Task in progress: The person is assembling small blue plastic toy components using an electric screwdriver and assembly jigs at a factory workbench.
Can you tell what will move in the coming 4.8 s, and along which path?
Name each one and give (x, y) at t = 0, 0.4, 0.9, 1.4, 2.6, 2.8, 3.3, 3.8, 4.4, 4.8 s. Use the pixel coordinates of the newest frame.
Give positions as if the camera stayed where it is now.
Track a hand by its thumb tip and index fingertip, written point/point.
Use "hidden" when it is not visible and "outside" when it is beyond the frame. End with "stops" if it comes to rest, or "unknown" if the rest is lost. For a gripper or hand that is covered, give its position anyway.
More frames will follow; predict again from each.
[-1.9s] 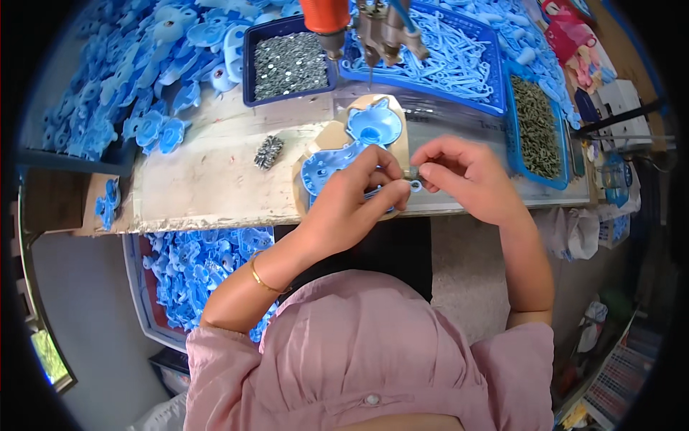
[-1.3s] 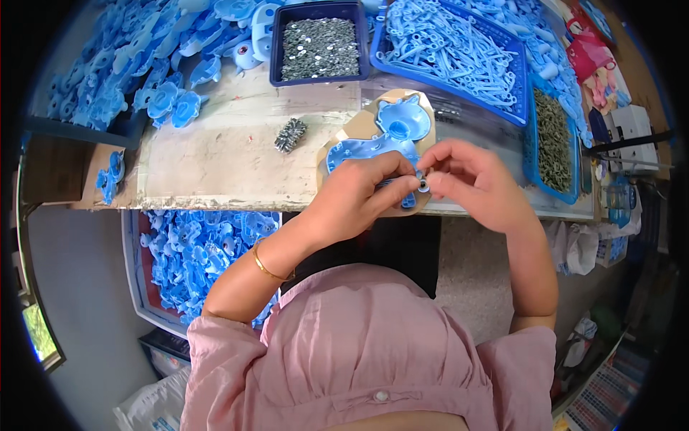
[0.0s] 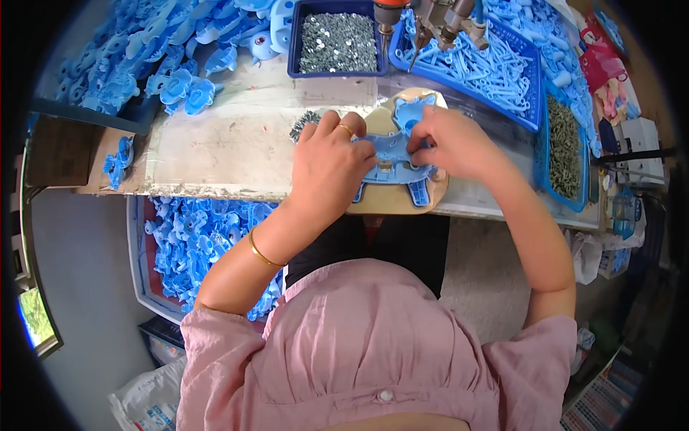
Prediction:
orange electric screwdriver: (390, 9) outside outside outside (423, 40) (417, 43) outside stops
black and silver pneumatic screwdriver: (447, 22) (447, 22) (447, 22) (447, 22) (447, 22) (447, 22) (447, 22) (534, 32) (528, 75) outside
blue toy body shell: (395, 154) (395, 154) (395, 154) (395, 154) (395, 154) (395, 154) (395, 154) (395, 154) (395, 154) (414, 152)
left hand: (368, 160)/(365, 157) (362, 101)/(348, 102) (330, 65)/(320, 61) (384, 110)/(378, 99) (378, 166)/(363, 131) (378, 160)/(360, 132) (378, 174)/(365, 136) (403, 196)/(406, 177) (394, 190)/(400, 179) (397, 194)/(398, 183)

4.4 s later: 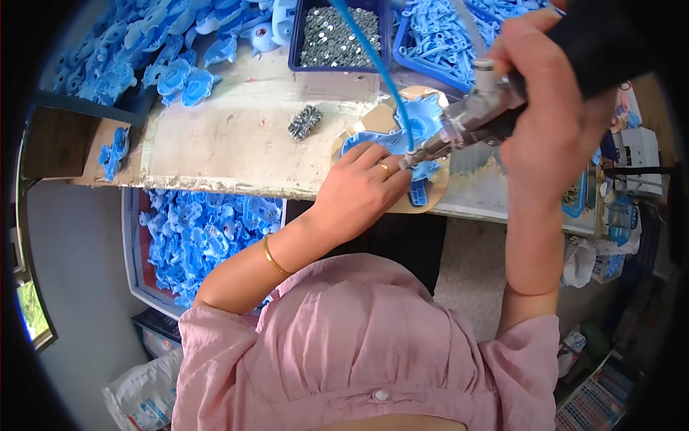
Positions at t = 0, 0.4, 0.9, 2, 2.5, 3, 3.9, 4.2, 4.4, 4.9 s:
black and silver pneumatic screwdriver: (538, 81) (540, 2) outside stops
blue toy body shell: (398, 140) (420, 152) hidden hidden hidden hidden hidden hidden hidden hidden
blue toy body shell: hidden hidden hidden hidden hidden hidden (177, 14) (304, 73) (388, 143) (394, 146)
blue toy leg: hidden hidden hidden (440, 146) (352, 145) (354, 160) (341, 186) stops
blue toy leg: hidden hidden hidden hidden (544, 37) (415, 179) (417, 184) (416, 190) stops
left hand: (393, 188)/(399, 177) (396, 194)/(398, 183) (190, 263)/(178, 216) (394, 215)/(404, 183) (336, 206)/(344, 185) (359, 214)/(362, 194) (140, 38)/(156, 35) (272, 120)/(274, 104) (358, 186)/(364, 172) (359, 191)/(370, 130)

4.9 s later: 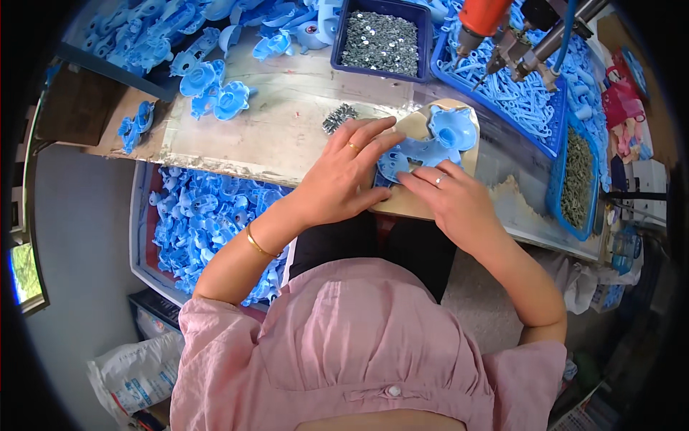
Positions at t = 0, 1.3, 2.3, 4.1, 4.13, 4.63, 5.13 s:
blue plastic link rod: hidden hidden (439, 151) (415, 163) stops
small metal spring: hidden hidden hidden (447, 160) (447, 160) (437, 172) (437, 170)
left hand: (384, 192)/(403, 134) (419, 175)/(433, 128) (454, 165)/(462, 153) (401, 168)/(405, 132) (401, 167)/(404, 133) (399, 166)/(399, 152) (403, 162)/(395, 153)
right hand: (431, 195)/(405, 177) (531, 104)/(531, 87) (569, 202)/(567, 189) (446, 161)/(447, 147) (446, 161)/(447, 147) (441, 175)/(437, 162) (423, 105)/(434, 69)

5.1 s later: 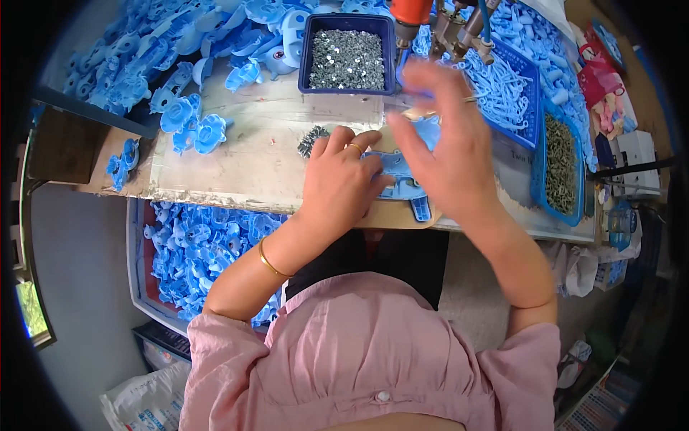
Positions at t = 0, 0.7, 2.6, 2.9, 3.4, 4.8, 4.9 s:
orange electric screwdriver: (410, 13) outside (480, 24) (480, 38) (432, 61) hidden hidden
black and silver pneumatic screwdriver: (465, 27) hidden hidden hidden hidden (536, 56) (530, 85)
left hand: (382, 175)/(373, 166) (347, 78)/(336, 69) (407, 148)/(391, 137) (406, 168)/(394, 143) (388, 186)/(371, 139) (408, 206)/(414, 184) (407, 204)/(413, 185)
right hand: (392, 118)/(398, 80) outside (408, 30)/(413, 14) (395, 44)/(384, 14) (366, 99)/(364, 80) unknown

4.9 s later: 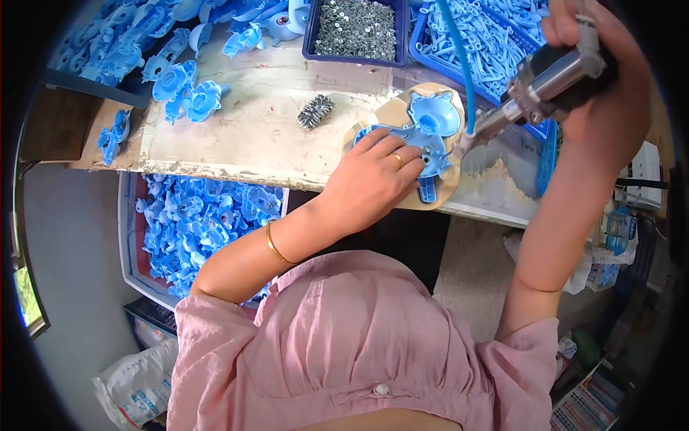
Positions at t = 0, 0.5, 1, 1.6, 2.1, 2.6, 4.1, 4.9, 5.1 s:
black and silver pneumatic screwdriver: (560, 78) (555, 90) (553, 3) outside stops
blue toy body shell: (418, 140) (418, 140) (406, 152) hidden hidden hidden hidden hidden hidden
blue toy body shell: hidden hidden hidden hidden hidden hidden hidden (465, 100) (454, 116)
blue toy leg: (427, 190) (427, 190) (398, 215) hidden hidden hidden hidden hidden hidden
blue toy leg: hidden hidden hidden hidden (524, 142) (487, 170) (361, 170) stops
left hand: (412, 185)/(420, 166) (413, 183)/(412, 172) (370, 197)/(374, 178) (250, 224)/(247, 178) (474, 190)/(503, 162) (433, 201)/(460, 180) (288, 132)/(282, 111) (330, 137)/(341, 96) (362, 174)/(353, 98)

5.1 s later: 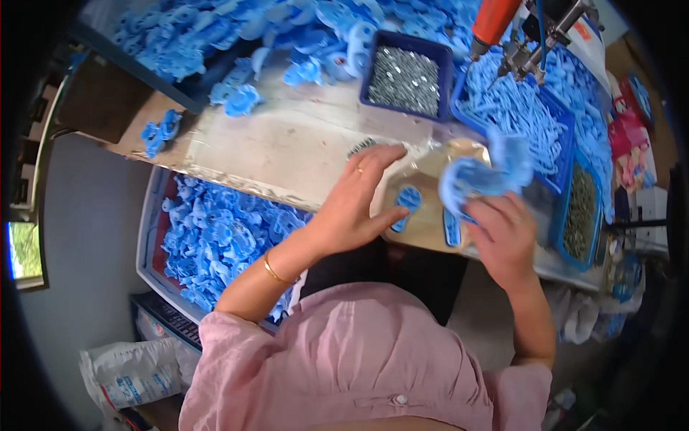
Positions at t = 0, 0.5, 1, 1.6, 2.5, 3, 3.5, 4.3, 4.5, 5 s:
blue toy body shell: (484, 175) (446, 190) (443, 190) (449, 188) stops
blue plastic link rod: hidden hidden hidden hidden (503, 171) (467, 175) (484, 220) (484, 233) (470, 215) (436, 197)
small metal spring: hidden hidden hidden hidden hidden hidden (551, 209) (494, 233) (481, 214) (462, 198)
left hand: (400, 214)/(403, 148) (404, 223)/(417, 168) (402, 221)/(417, 168) (420, 215)/(432, 176) (457, 193)/(462, 153) (467, 183)/(464, 176) (481, 217)/(481, 212) (480, 235)/(479, 224) (471, 221)/(468, 210) (417, 202)/(423, 174)
right hand: (466, 219)/(473, 203) (446, 230)/(427, 206) (442, 228)/(422, 206) (522, 128)/(523, 124) (522, 178)/(509, 178) (579, 219)/(584, 222) (563, 213)/(557, 208) (501, 232)/(492, 229) (485, 222)/(482, 207) (459, 202)/(463, 187)

